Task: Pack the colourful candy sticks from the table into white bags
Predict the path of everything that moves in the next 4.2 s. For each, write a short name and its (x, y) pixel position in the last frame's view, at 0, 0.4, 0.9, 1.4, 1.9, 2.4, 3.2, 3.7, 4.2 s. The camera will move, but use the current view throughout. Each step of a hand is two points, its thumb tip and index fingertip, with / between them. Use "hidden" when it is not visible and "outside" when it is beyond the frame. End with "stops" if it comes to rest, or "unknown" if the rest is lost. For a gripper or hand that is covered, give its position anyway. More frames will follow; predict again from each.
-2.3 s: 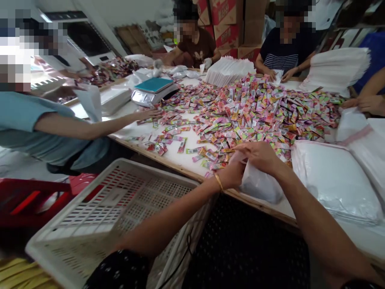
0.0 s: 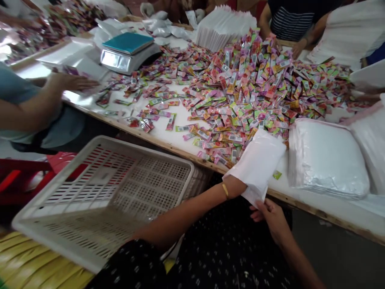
white bag: (258, 163) (258, 162) (273, 176) (271, 176) (271, 167) (275, 163) (277, 164) hidden hidden
left hand: (249, 180)/(256, 176) (262, 206)/(259, 203) (198, 192)/(200, 196) (251, 191)/(264, 189) (252, 178)/(246, 188) (275, 194)/(284, 184) (265, 169)/(264, 167) unknown
right hand: (257, 199)/(254, 203) (261, 198)/(258, 204) (297, 212)/(293, 217) (293, 203)/(282, 192) (289, 190)/(287, 193) (289, 187)/(292, 192) (306, 172)/(296, 163) unknown

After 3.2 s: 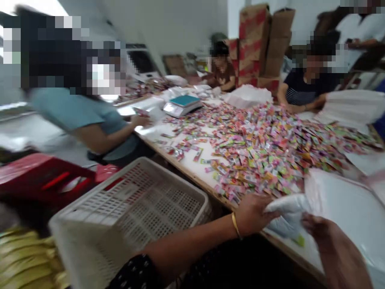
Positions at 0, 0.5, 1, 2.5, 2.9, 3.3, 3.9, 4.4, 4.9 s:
bunch of colourful candy sticks: hidden hidden hidden (243, 178) (270, 200) (274, 201) (271, 200) (273, 200) (258, 191)

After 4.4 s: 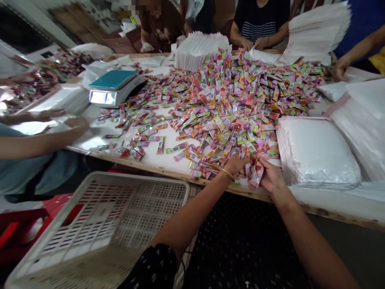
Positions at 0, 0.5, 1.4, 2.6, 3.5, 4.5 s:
bunch of colourful candy sticks: (250, 165) (235, 161) (208, 156) (211, 167) (241, 163) (214, 162)
white bag: hidden hidden hidden (310, 149) hidden (259, 189)
left hand: (254, 157)/(251, 159) (245, 160)/(241, 160) (216, 155)/(216, 157) (221, 162)/(219, 165) (248, 156)/(248, 160) (223, 159)/(220, 162)
right hand: (257, 158)/(254, 156) (256, 160)/(247, 158) (261, 158)/(257, 158) (249, 155)/(253, 149) unknown

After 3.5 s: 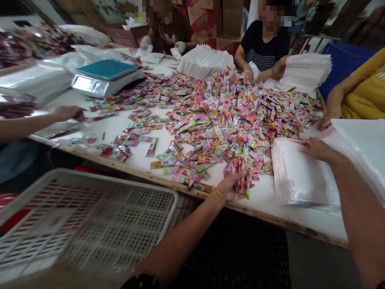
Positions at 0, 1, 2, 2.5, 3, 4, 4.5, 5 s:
bunch of colourful candy sticks: (239, 177) (213, 174) (227, 169) (218, 161) (227, 171) (239, 175) hidden hidden
white bag: hidden (255, 206) (252, 217) (248, 217) (250, 210) (245, 206) (247, 204) (252, 207)
left hand: (248, 171)/(246, 174) (223, 171)/(218, 174) (237, 174)/(228, 161) (228, 161)/(220, 156) (236, 183)/(231, 184) (244, 179)/(243, 178) (248, 194)/(238, 194) (242, 179)/(247, 176)

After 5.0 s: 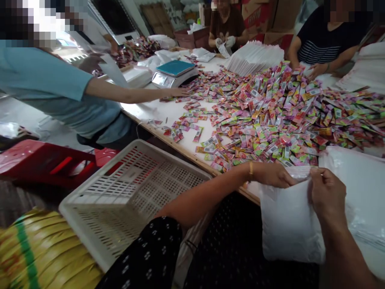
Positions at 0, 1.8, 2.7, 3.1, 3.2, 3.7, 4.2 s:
white bag: (291, 215) (303, 222) stops
bunch of colourful candy sticks: hidden hidden (235, 165) (228, 163) stops
right hand: (311, 169)/(307, 176) (270, 166)/(266, 162) (259, 166)/(260, 163) (252, 163)/(255, 159) (249, 149)/(252, 145) (251, 100)/(266, 92) (241, 110)/(248, 108)

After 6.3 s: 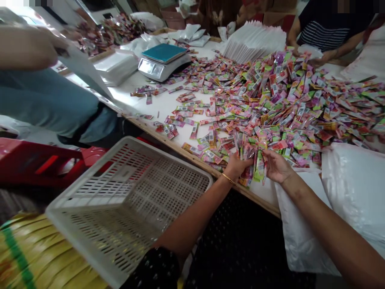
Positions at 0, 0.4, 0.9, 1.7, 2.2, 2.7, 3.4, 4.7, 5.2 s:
white bag: (308, 225) (308, 225) (308, 225) (308, 225) (308, 225) (308, 225) (312, 223) (290, 220) (302, 207)
bunch of colourful candy sticks: (247, 159) (246, 160) (243, 157) (252, 156) (235, 158) (258, 172) (282, 158) (261, 158) (281, 147)
left hand: (258, 160)/(252, 154) (257, 158)/(251, 153) (251, 157)/(248, 156) (263, 159)/(253, 152) (246, 163)/(237, 158) (275, 175)/(270, 169) (289, 154)/(289, 155) (274, 173)/(269, 167) (284, 169)/(283, 148)

